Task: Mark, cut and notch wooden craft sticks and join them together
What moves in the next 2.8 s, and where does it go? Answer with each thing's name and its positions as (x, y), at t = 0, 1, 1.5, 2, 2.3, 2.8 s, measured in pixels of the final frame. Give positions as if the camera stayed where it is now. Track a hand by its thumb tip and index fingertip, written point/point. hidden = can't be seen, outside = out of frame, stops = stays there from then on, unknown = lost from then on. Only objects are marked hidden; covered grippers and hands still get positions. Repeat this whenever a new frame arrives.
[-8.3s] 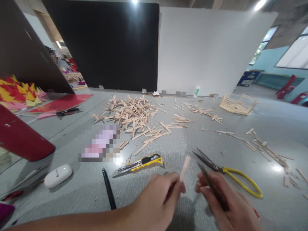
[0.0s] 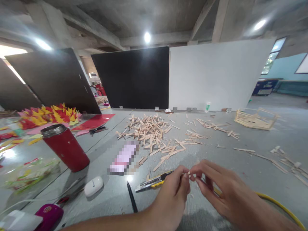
wooden craft stick: (190, 173) (196, 169) (199, 167) (199, 174) (193, 166) (192, 170)
left hand: (192, 172)/(192, 185) (203, 187)/(192, 166) (204, 183)/(199, 166) (202, 184)/(197, 168) (199, 173)/(198, 170) (197, 176)/(198, 170)
right hand: (195, 179)/(188, 178) (199, 195)/(185, 186) (209, 197)/(192, 189) (218, 161)/(215, 165) (214, 151)/(212, 153) (200, 163)/(198, 166)

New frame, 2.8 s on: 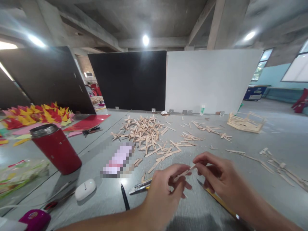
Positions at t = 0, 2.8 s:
wooden craft stick: (186, 171) (153, 185)
long metal tweezers: (220, 202) (194, 169)
yellow utility knife: (146, 185) (160, 188)
black pen: (125, 198) (122, 192)
left hand: (191, 176)/(192, 171) (146, 194)/(156, 185)
right hand: (194, 164)/(192, 167) (199, 171)/(196, 178)

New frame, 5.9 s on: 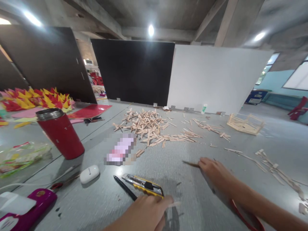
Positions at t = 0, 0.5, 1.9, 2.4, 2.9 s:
wooden craft stick: (172, 202) (172, 202) (178, 196) (178, 199) (177, 201)

